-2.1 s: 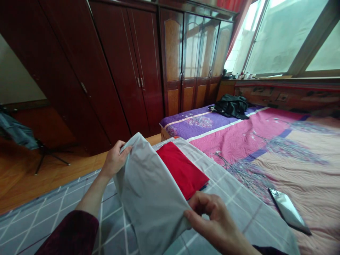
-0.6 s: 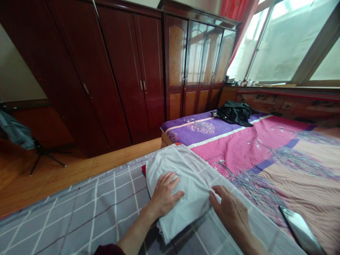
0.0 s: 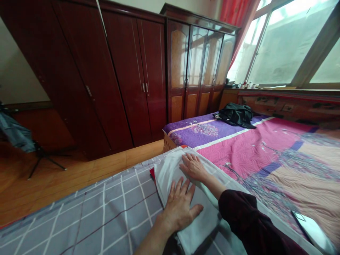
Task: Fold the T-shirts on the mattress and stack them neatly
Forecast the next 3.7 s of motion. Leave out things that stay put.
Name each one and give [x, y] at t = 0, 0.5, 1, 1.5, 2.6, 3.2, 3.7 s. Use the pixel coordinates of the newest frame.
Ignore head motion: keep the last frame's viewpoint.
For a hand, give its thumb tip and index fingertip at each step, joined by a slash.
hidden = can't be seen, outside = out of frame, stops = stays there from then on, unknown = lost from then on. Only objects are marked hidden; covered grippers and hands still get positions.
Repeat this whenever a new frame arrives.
left hand: [203, 207]/[196, 186] [197, 202]/[196, 182] [164, 174]/[161, 165] [155, 170]/[152, 167] [163, 175]/[158, 164] [196, 245]/[191, 198] [212, 237]/[193, 185]
right hand: [180, 166]/[181, 157] [183, 179]/[184, 166] [182, 192]/[184, 177] [183, 191]/[184, 178] [186, 190]/[185, 178] [190, 189]/[187, 179] [190, 193]/[188, 178]

